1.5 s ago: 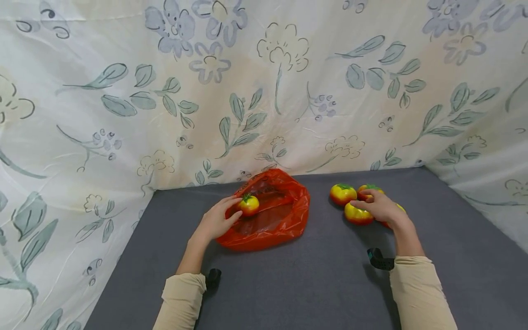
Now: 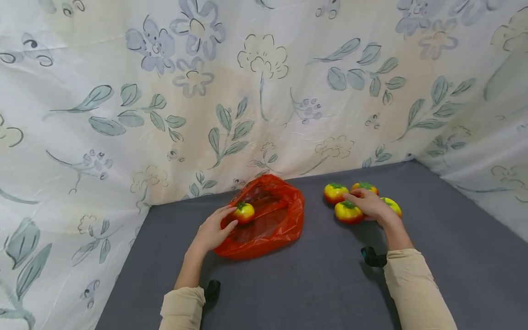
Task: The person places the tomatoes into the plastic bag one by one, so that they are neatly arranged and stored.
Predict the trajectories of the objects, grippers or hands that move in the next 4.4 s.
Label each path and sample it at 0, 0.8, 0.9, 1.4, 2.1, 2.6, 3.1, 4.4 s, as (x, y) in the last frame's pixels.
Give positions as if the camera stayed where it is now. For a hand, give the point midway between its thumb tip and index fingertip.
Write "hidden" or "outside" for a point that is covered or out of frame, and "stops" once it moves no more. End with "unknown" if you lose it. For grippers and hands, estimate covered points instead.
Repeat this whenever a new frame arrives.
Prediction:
yellow-red tomato: (349, 213) (349, 213) (349, 213) (348, 213) (348, 212) (348, 208) (345, 200) (320, 190)
yellow-red tomato: (389, 210) (400, 219) (406, 220) (400, 220) stops
right hand: (350, 194) (349, 200) (348, 200) (345, 203) (345, 206) (347, 201) (345, 192) (323, 181)

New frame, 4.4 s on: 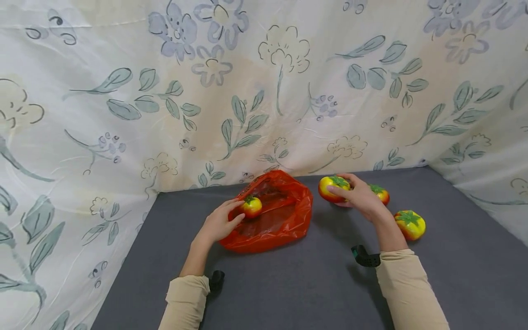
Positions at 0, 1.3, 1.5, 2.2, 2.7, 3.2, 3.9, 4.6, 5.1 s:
yellow-red tomato: (334, 189) (310, 186) (307, 186) (298, 186) (291, 187) (286, 187) (277, 193) (267, 200) (261, 207)
right hand: (335, 181) (310, 178) (307, 179) (298, 178) (292, 179) (285, 180) (276, 187) (264, 194) (259, 201)

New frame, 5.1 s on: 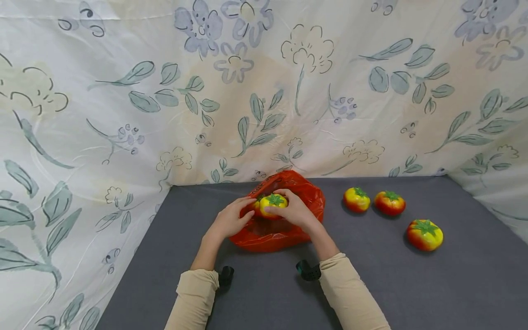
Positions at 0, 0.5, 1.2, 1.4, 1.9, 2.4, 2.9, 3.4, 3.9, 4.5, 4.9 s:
yellow-red tomato: (274, 206) (268, 213) (263, 221) (259, 224) stops
right hand: (272, 200) (265, 208) (261, 216) (259, 220) (258, 221) (259, 222) (259, 222) (260, 221) (263, 216) (281, 193) (292, 182)

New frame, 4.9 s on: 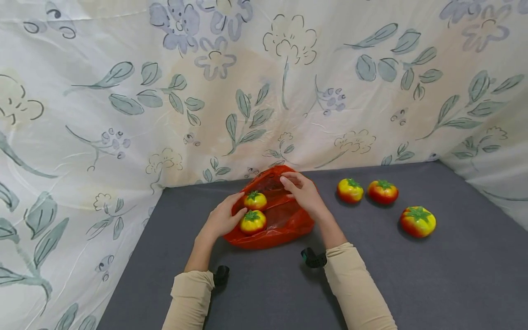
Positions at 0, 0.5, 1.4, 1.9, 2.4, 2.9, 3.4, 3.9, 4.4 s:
right hand: (283, 177) (305, 164) (342, 159) (362, 160) (370, 165) (372, 171) (370, 175) (366, 178) (360, 182)

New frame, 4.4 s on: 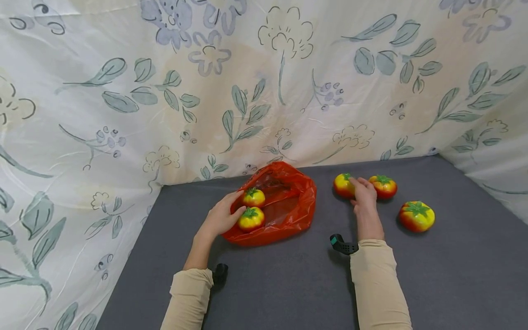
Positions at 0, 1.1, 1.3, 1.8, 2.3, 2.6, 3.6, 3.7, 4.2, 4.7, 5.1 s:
yellow-red tomato: (346, 185) (347, 186) (347, 185) (347, 180) (347, 175) (345, 171) (332, 171) (332, 170) (324, 170) (317, 170) (309, 171)
right hand: (359, 177) (356, 180) (356, 179) (355, 175) (356, 169) (354, 166) (342, 165) (342, 165) (334, 164) (325, 165) (316, 167)

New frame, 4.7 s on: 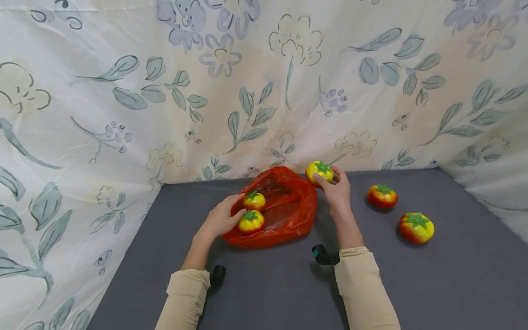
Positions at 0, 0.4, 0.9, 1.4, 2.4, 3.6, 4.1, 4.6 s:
yellow-red tomato: (320, 174) (312, 175) (305, 177) (298, 180) (279, 192) (272, 198) stops
right hand: (327, 170) (319, 171) (311, 174) (303, 177) (282, 187) (275, 194) (274, 195) (274, 198)

